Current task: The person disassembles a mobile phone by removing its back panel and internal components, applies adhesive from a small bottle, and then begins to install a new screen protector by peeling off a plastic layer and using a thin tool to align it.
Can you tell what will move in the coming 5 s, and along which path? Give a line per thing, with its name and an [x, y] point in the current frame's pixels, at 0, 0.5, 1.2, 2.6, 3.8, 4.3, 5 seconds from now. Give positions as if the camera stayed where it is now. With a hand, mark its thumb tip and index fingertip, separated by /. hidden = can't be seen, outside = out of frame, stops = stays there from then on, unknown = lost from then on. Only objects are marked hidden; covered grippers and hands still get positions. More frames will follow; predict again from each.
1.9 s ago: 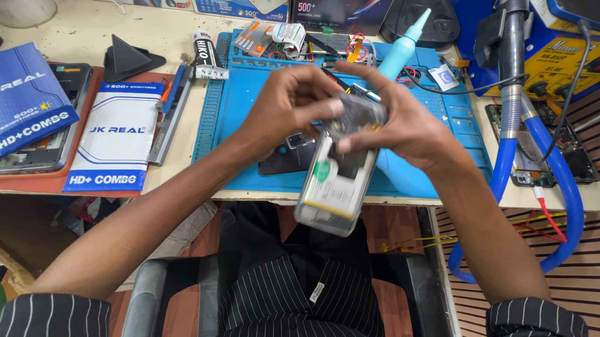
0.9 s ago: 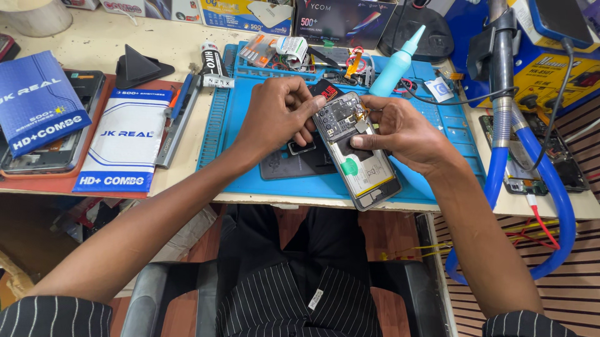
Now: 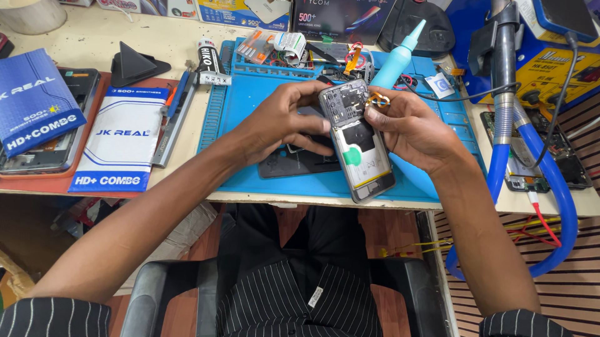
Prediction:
left hand: [328, 125]/[341, 101] [331, 127]/[335, 94] [327, 122]/[341, 89] [334, 120]/[338, 93] [333, 125]/[337, 100] stops
right hand: [369, 110]/[357, 90] [363, 114]/[360, 86] [364, 112]/[356, 87] [363, 117]/[362, 87] [356, 120]/[356, 89] stops

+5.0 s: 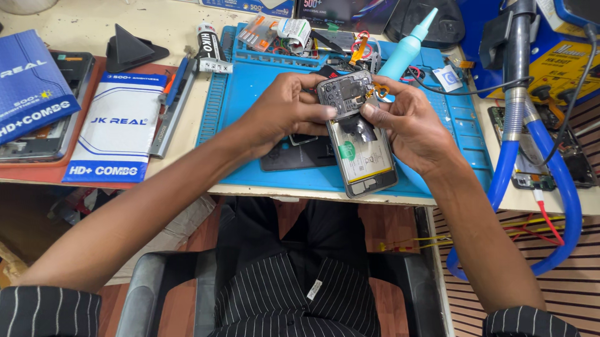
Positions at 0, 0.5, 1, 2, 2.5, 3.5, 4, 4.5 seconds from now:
opened smartphone: [356, 134] [356, 136] [355, 134] [357, 134] [356, 135] [354, 136] [349, 110] [329, 112]
left hand: [337, 111]/[345, 93] [336, 123]/[335, 103] [349, 114]/[337, 99] [347, 109]/[342, 95] [349, 112]/[337, 99] [337, 118]/[337, 84] [328, 72]/[352, 72] [285, 34]/[353, 72]
right hand: [365, 110]/[361, 80] [359, 114]/[359, 81] [360, 108]/[362, 77] [362, 109]/[363, 78] [358, 111]/[358, 81] [365, 104]/[358, 82] [361, 87]/[358, 53] [321, 209]/[303, 143]

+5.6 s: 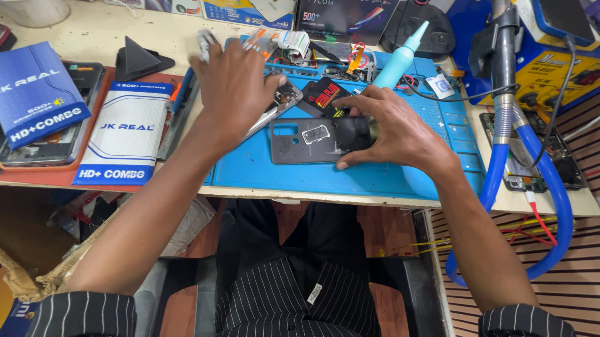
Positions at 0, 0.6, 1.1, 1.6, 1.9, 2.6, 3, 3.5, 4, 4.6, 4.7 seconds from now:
opened smartphone: [262, 110] [259, 115] [255, 120] [255, 120] [255, 120] [255, 120] [255, 120] [255, 120] [258, 115] [299, 133] [310, 141]
dark phone back panel: [321, 140] [330, 131] [347, 101] [333, 106] [318, 148] [337, 140] [334, 154] stops
small camera lens cover: [316, 134] [314, 103] [314, 62] [311, 76] [309, 107] [320, 104] [330, 104] [330, 129] [310, 149] stops
left hand: [282, 82]/[256, 68] [310, 106]/[313, 91] [305, 73]/[307, 58] [304, 79]/[309, 67] [306, 112]/[309, 105] [317, 110]/[314, 102] [327, 107]/[329, 92] [316, 96]/[299, 86] [275, 135]/[252, 87] [310, 138]/[307, 89] [325, 136]/[323, 103]
right hand: [341, 173]/[337, 105] [368, 116]/[361, 103] [374, 112]/[376, 86] [372, 102]/[370, 73] [359, 142]/[347, 119] [340, 137]/[341, 115] [354, 94]/[342, 81] [334, 136]/[333, 115] [366, 104]/[355, 94] [396, 120]/[394, 109] [378, 121]/[374, 109]

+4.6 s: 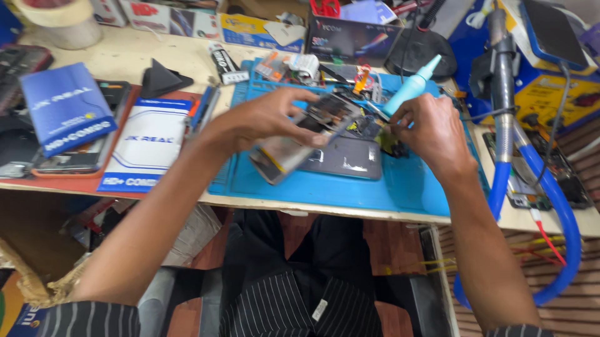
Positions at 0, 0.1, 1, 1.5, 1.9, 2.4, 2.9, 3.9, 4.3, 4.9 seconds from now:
opened smartphone: [305, 138] [314, 146] [265, 215] [279, 196] [290, 144] [330, 142] [289, 130] [329, 119] [328, 114] [327, 108]
black ESD Plus printed card: [375, 133] [375, 133] [375, 133] [375, 133] [375, 133] [375, 133] [375, 133] [377, 122] [406, 87] [377, 85]
orange-handled screwdriver: hidden hidden [193, 108] [223, 56] [365, 96] [403, 113] [406, 133] [406, 110] [406, 110] hidden
left hand: [315, 144]/[313, 100] [328, 143]/[328, 113] [293, 203]/[325, 184] [305, 172]/[328, 154] [312, 78]/[345, 113] [355, 84]/[367, 122] [300, 66]/[312, 98] [334, 85]/[334, 92] [338, 94]/[333, 80] [334, 82]/[333, 77]
right hand: [396, 131]/[394, 120] [379, 131]/[375, 120] [207, 107]/[193, 104] [236, 53]/[231, 36] [377, 73]/[380, 83] [395, 93]/[404, 81] [390, 115]/[409, 110] [395, 148]/[403, 112] [411, 99]/[434, 79] [379, 104]/[381, 89]

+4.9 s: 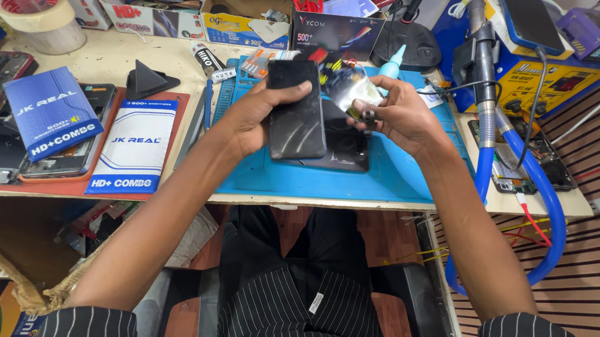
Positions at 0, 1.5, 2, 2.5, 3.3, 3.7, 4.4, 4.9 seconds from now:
opened smartphone: [296, 110] [302, 123] [297, 120] [297, 118] [296, 119] [296, 121] [303, 122] [303, 123]
black ESD Plus printed card: [347, 84] [369, 48] [366, 53] [367, 50] [363, 53] [355, 52] [360, 47] [372, 47]
left hand: [305, 83]/[306, 78] [306, 83]/[308, 89] [298, 83]/[297, 84] [298, 84]/[296, 84] [305, 91]/[300, 88] [308, 94]/[303, 90] [306, 89]/[307, 93] [310, 91]/[310, 92]
right hand: [354, 103]/[357, 89] [345, 105]/[344, 95] [333, 112]/[335, 105] [336, 119]/[339, 111] [331, 125]/[335, 119] [329, 124]/[336, 113] [334, 114]/[338, 106] [336, 115]/[341, 104]

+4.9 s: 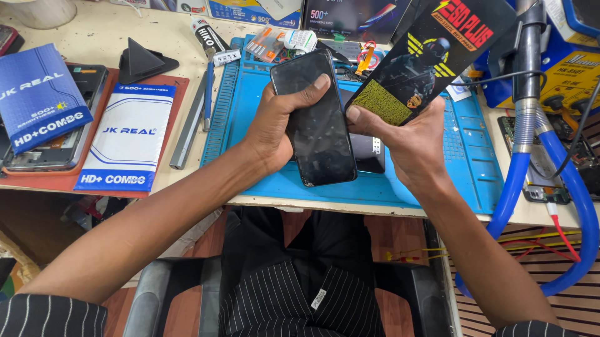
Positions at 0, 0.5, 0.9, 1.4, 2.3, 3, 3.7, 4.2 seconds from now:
opened smartphone: [313, 117] [314, 117] [313, 120] [319, 124] [314, 133] stops
black ESD Plus printed card: [429, 61] [436, 59] [418, 54] [430, 36] [466, 24] [460, 25] [445, 28] [427, 45]
left hand: [322, 81]/[322, 80] [334, 92]/[329, 80] [337, 84]/[330, 81] [343, 84]/[339, 84] [354, 113]/[348, 89] [356, 119]/[348, 93] [367, 124]/[340, 104] [367, 123]/[340, 102]
right hand: [352, 111]/[359, 98] [351, 111]/[362, 96] [345, 109]/[356, 98] [352, 90]/[360, 76] [388, 77]/[387, 70] [378, 80]/[382, 70] [373, 88]/[386, 66] [364, 93]/[391, 74]

